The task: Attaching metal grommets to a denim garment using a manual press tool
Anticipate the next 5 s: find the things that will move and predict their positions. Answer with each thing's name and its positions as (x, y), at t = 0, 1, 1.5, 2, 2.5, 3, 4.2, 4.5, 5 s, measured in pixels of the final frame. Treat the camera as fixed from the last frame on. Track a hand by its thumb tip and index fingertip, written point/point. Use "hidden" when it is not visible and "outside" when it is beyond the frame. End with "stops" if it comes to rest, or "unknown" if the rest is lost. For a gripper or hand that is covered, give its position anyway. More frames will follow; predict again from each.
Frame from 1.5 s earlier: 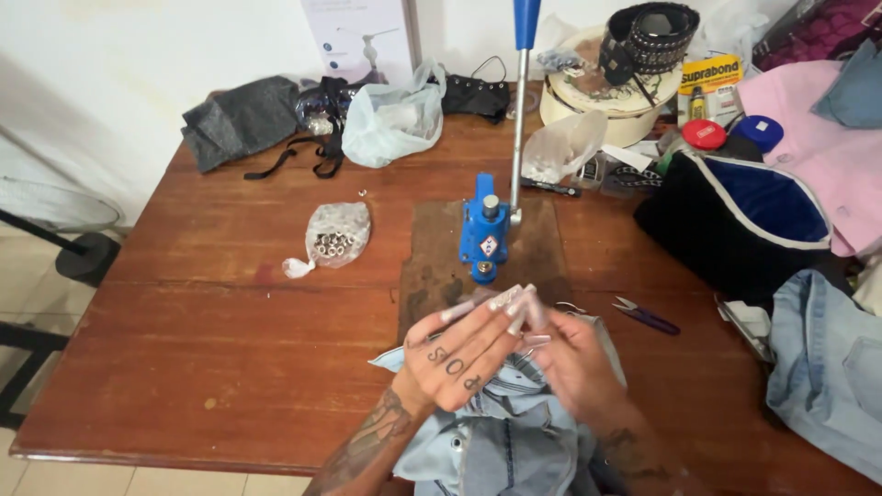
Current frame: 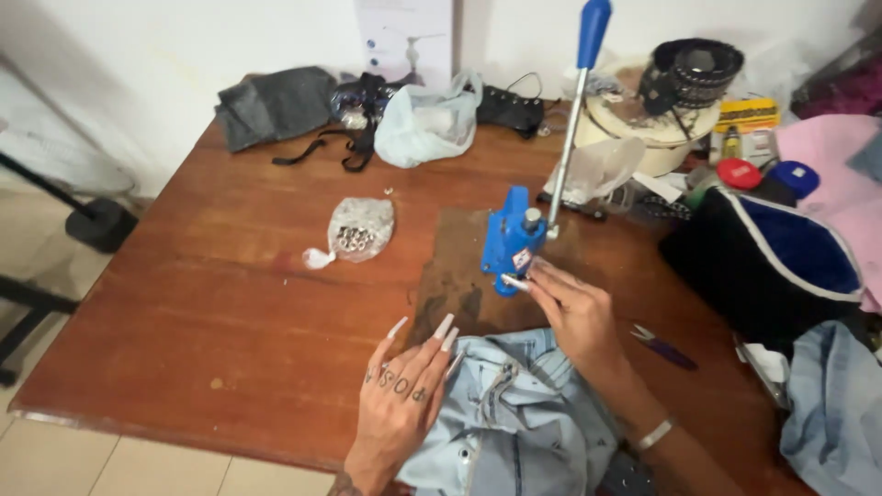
light blue denim garment with grommets: (507, 413) (503, 448) (520, 444) (505, 421) (498, 394) (509, 367) (510, 372) (510, 378) (508, 380)
left hand: (447, 370)/(451, 348) (471, 384)/(473, 351) (498, 307)/(487, 295) (473, 291)/(478, 297) (477, 268)/(478, 273) (486, 218)/(482, 223) (484, 290)/(502, 260) (479, 291)/(489, 254) (517, 291)/(513, 269)
right hand: (530, 287)/(529, 269) (524, 364)/(515, 335) (566, 311)/(571, 294) (550, 297)/(569, 284) (544, 278)/(560, 269) (532, 234)/(548, 217) (524, 295)/(521, 262) (514, 296)/(521, 265) (517, 305)/(528, 276)

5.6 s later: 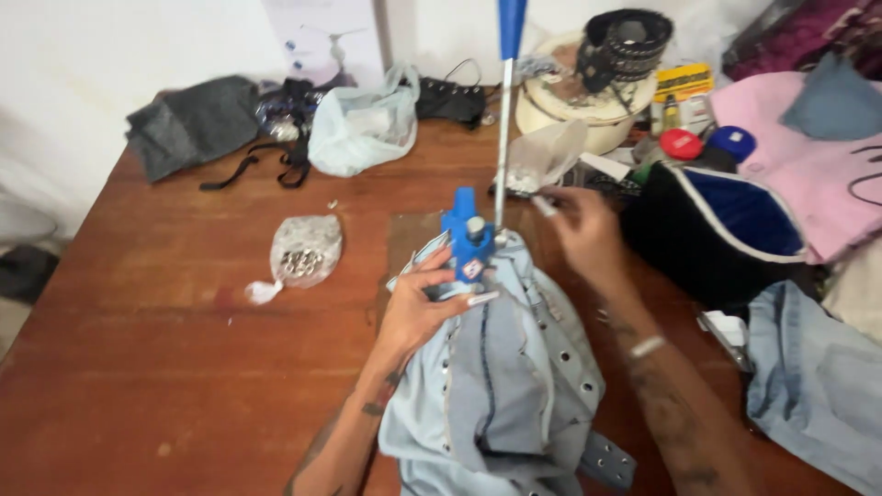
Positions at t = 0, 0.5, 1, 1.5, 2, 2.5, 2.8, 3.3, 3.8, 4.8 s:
light blue denim garment with grommets: (489, 375) (481, 380) (489, 386) (491, 387) (488, 387) (480, 397) (479, 395) (480, 403) (478, 403) (477, 395)
right hand: (545, 216)/(550, 194) (492, 297)/(487, 289) (501, 236)/(525, 202) (551, 218)/(565, 216) (536, 228)/(543, 230) (475, 286)/(474, 276) (468, 293)/(468, 284) stops

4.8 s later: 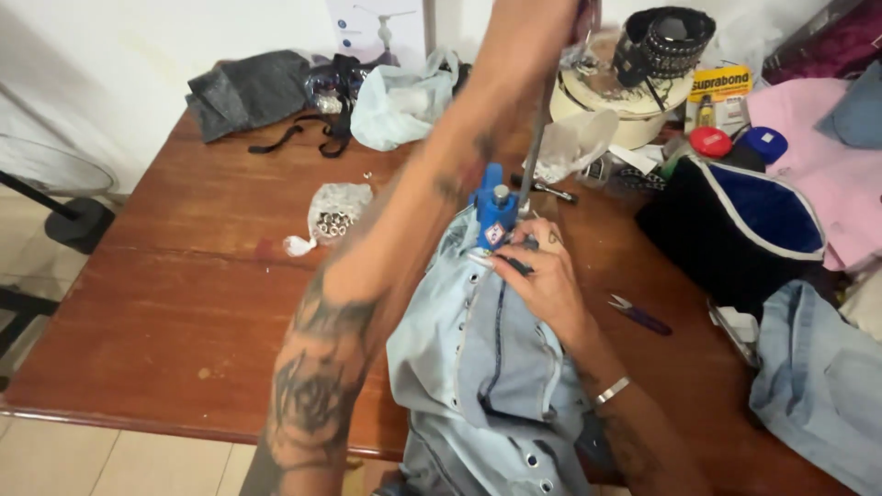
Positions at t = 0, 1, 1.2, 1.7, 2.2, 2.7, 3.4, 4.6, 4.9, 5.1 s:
light blue denim garment with grommets: (489, 361) (479, 399) (470, 403) (470, 414) (481, 432) (488, 408) (480, 375) (479, 377) (474, 404) (487, 402)
metal press lever with blue grip: hidden (518, 310) (514, 310) (514, 315) (514, 324) (532, 306) (534, 93) (523, 125) stops
small metal grommet: hidden hidden hidden hidden hidden hidden hidden (481, 290) (473, 326) (490, 322)
right hand: (491, 263)/(494, 254) (484, 268)/(496, 256) (495, 263)/(495, 253) (490, 263)/(493, 251) (489, 262)/(495, 252) (518, 248)/(509, 261) (488, 268)/(493, 256) (509, 320)/(507, 312) (510, 354)/(506, 336) (522, 339)/(516, 327)

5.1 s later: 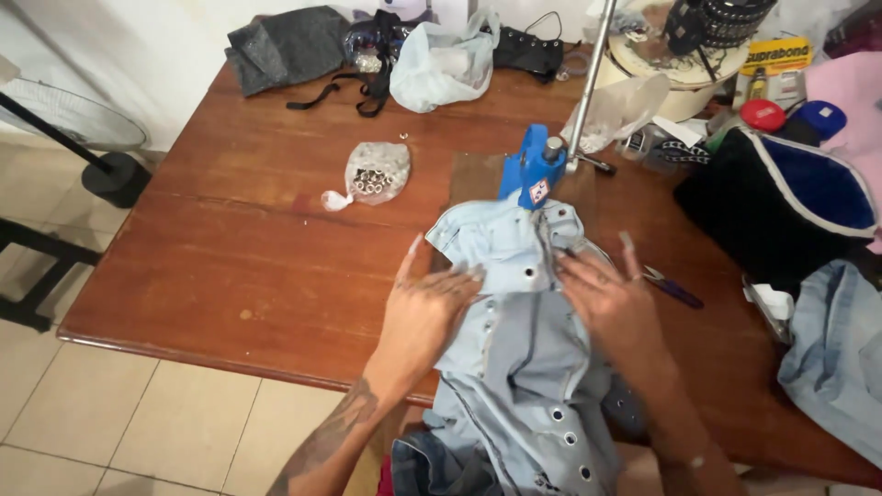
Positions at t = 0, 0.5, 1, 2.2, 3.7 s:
light blue denim garment with grommets: (521, 347) (500, 370) (440, 415) (329, 280) (466, 321)
small metal grommet: (529, 271) (500, 343) hidden hidden hidden
left hand: (481, 291)/(485, 272) (479, 274)/(465, 229) (367, 319)/(373, 294) unknown
right hand: (558, 292)/(552, 280) (546, 372)/(545, 348) (510, 327)/(498, 251) (580, 483)/(574, 430) (686, 361)/(683, 302)

